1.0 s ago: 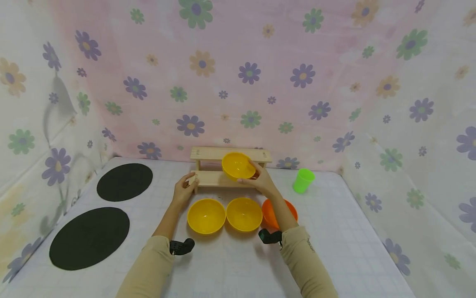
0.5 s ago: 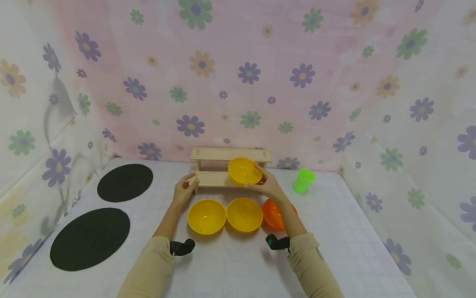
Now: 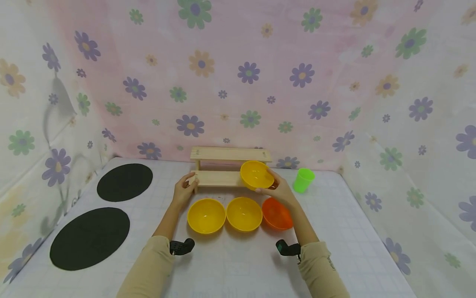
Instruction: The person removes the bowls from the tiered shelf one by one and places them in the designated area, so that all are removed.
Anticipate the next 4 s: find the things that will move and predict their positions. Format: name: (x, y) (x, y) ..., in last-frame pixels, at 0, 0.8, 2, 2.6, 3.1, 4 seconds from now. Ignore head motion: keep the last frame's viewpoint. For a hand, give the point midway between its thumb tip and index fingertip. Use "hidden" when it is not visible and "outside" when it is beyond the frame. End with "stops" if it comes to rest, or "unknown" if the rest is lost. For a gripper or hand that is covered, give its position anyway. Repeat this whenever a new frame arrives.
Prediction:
yellow plastic bowl: (257, 176) (274, 182) (302, 191) (309, 199) (313, 207) (313, 214)
right hand: (266, 178) (284, 185) (314, 194) (321, 202) (324, 210) (325, 217)

